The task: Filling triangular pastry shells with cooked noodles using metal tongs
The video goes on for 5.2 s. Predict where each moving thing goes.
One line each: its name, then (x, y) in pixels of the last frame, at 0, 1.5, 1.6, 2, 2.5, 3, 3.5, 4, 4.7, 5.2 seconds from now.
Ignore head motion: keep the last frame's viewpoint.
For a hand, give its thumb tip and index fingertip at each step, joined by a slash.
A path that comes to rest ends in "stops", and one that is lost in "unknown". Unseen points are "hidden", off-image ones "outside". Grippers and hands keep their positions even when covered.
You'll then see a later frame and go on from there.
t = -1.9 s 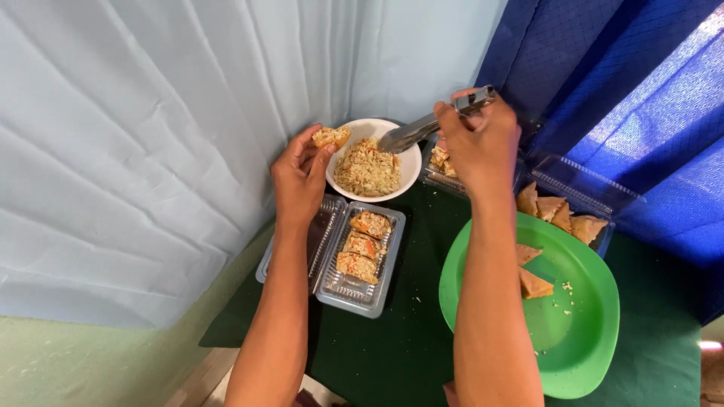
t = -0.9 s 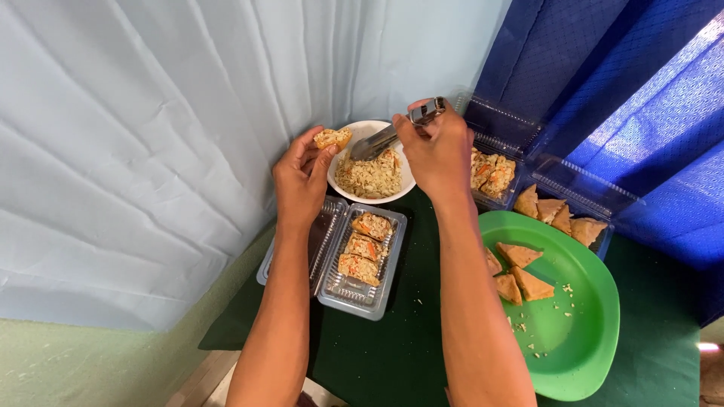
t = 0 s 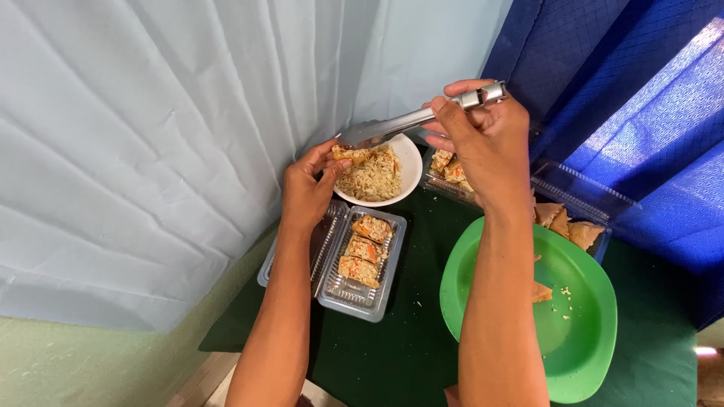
metal tongs: (421, 116) (438, 122) (451, 123) (420, 139) (434, 135) (444, 122) (419, 146) (440, 118) (426, 121) (432, 119)
noodle-filled triangular pastry: (351, 155) (348, 153) (342, 150) (338, 147) (340, 149) (344, 152) (341, 149) (353, 159) stops
right hand: (439, 101)/(447, 96) (468, 101)/(472, 109) (478, 104)/(483, 111) (433, 120)/(438, 124) (450, 117)/(456, 113) (466, 104)/(469, 102) (430, 131)/(435, 128) (469, 98)/(470, 93) (454, 101)/(457, 99) (452, 103)/(460, 94)

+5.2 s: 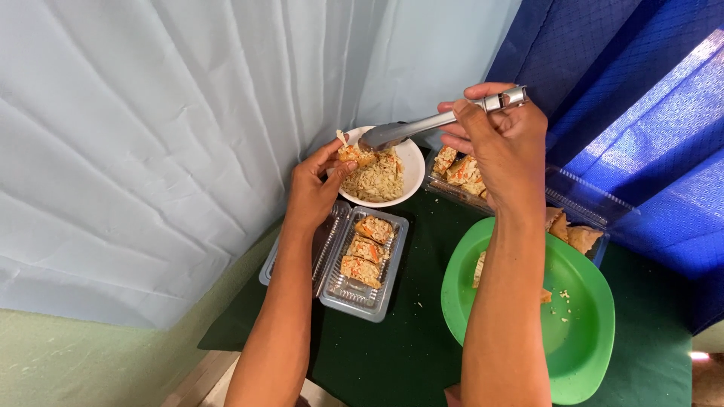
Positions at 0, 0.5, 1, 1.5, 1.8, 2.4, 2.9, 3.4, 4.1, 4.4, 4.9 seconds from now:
metal tongs: (439, 119) (430, 113) (432, 115) (434, 117) (441, 114) (434, 113) (448, 124) (437, 136) (456, 126) (431, 135) (419, 134)
noodle-filled triangular pastry: (358, 156) (356, 153) (356, 154) (350, 151) (352, 151) (352, 151) (342, 145) stops
left hand: (355, 166)/(343, 139) (355, 165)/(347, 143) (355, 165)/(347, 137) (352, 161)/(340, 139) (351, 162)/(341, 139) (352, 161)/(342, 140) (341, 153)/(329, 134) stops
right hand: (459, 102)/(467, 94) (455, 97)/(461, 88) (452, 98)/(459, 92) (456, 98)/(463, 96) (467, 95)/(473, 93) (462, 93)/(466, 88) (464, 108)/(471, 104) (446, 122)/(453, 118) (470, 111)/(475, 104) (439, 124)/(445, 113) (423, 126)/(430, 118)

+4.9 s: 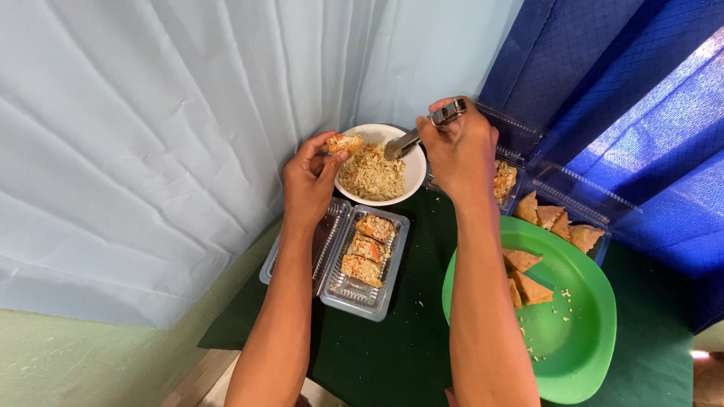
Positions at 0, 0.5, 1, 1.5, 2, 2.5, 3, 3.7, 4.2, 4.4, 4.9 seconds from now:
metal tongs: (420, 131) (445, 122) (429, 112) (416, 117) (416, 113) (439, 109) (426, 125) (419, 130) (427, 129) (419, 130) (432, 130)
noodle-filled triangular pastry: (344, 145) (348, 148) (349, 149) stops
left hand: (345, 152)/(332, 133) (349, 157)/(338, 137) (351, 160)/(341, 139) (351, 161)/(341, 140) (352, 159)/(338, 139) (349, 160)/(341, 137) (354, 161)/(345, 139) stops
right hand: (424, 123)/(431, 115) (460, 109)/(463, 98) (439, 101)/(450, 91) (424, 106)/(436, 95) (430, 98)/(443, 90) (473, 90)/(477, 90) (454, 104)/(460, 112) (449, 110)/(453, 114) (456, 110)/(463, 115) (446, 111)/(453, 115) (460, 112)/(468, 119)

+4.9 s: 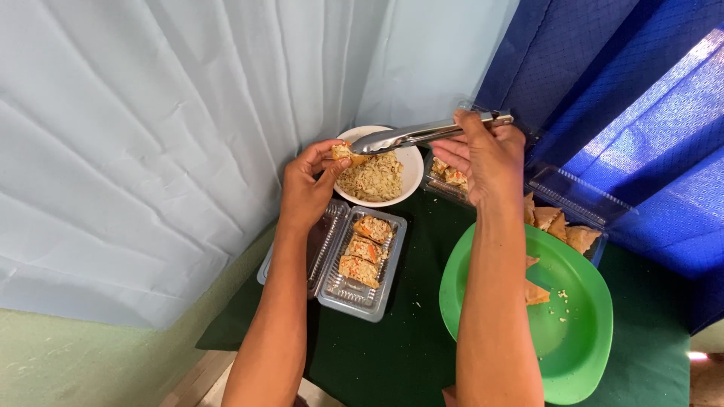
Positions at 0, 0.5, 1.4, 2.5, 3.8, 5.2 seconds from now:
metal tongs: (430, 131) (451, 115) (420, 153) (366, 182) stops
left hand: (349, 162)/(343, 143) (348, 162)/(341, 143) (350, 160)/(341, 141) (350, 160)/(340, 141) (359, 158)/(357, 146) (366, 162)/(357, 137)
right hand: (458, 113)/(466, 120) (488, 97)/(491, 105) (428, 140)/(445, 132) (452, 142)/(455, 138) (373, 161)/(367, 140) (369, 153)/(370, 151)

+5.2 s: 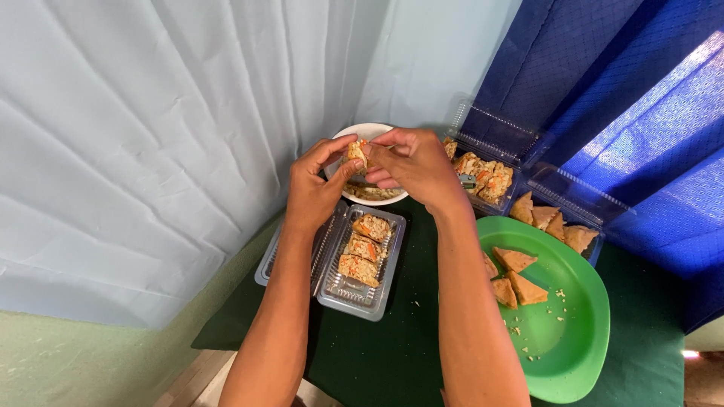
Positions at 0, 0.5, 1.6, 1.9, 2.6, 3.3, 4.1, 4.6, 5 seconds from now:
noodle-filled triangular pastry: (359, 153) (358, 151) (363, 147) (357, 145) (360, 146) (364, 145) (368, 155) (380, 150) (376, 140)
left hand: (366, 161)/(357, 135) (353, 154)/(351, 134) (368, 161)/(354, 133) (363, 160)/(345, 128) (356, 155)/(342, 127) (353, 151)/(349, 133) (336, 163)/(346, 146) (340, 169)/(348, 154) (342, 184)/(349, 170)
right hand: (369, 151)/(370, 149) (367, 139)/(367, 147) (376, 138)/(375, 145) (371, 144)/(370, 146) (358, 159)/(372, 146) (365, 159)/(374, 143) (370, 168)/(377, 151) (386, 162)/(390, 145) (380, 151)/(385, 134)

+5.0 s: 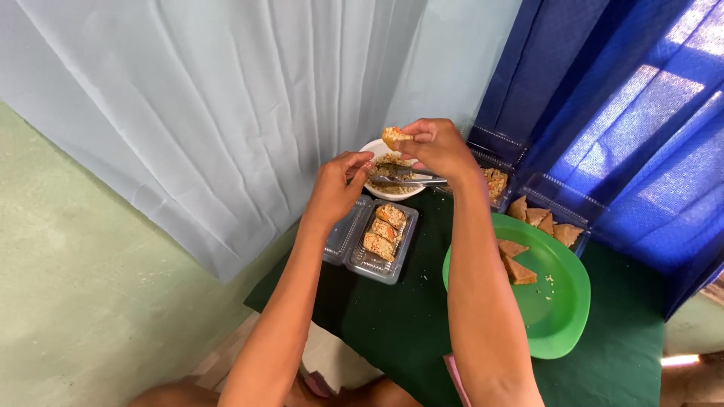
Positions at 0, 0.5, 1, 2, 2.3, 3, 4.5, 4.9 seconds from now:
noodle-filled triangular pastry: (396, 138) (388, 172) (377, 251) (370, 262) (371, 262) (379, 264) stops
left hand: (368, 168)/(374, 158) (360, 188)/(366, 173) (361, 264)/(365, 244) (357, 271)/(360, 257) (359, 273)/(360, 256) (328, 221)/(330, 214) (320, 220)/(315, 211) (322, 214)/(317, 217)
right hand: (398, 146)/(402, 135) (392, 188)/(393, 173) (384, 265)/(380, 247) (383, 263)/(380, 262) (385, 269)/(381, 260) (409, 250)/(403, 246) (414, 221)/(419, 209) (415, 218)/(418, 212)

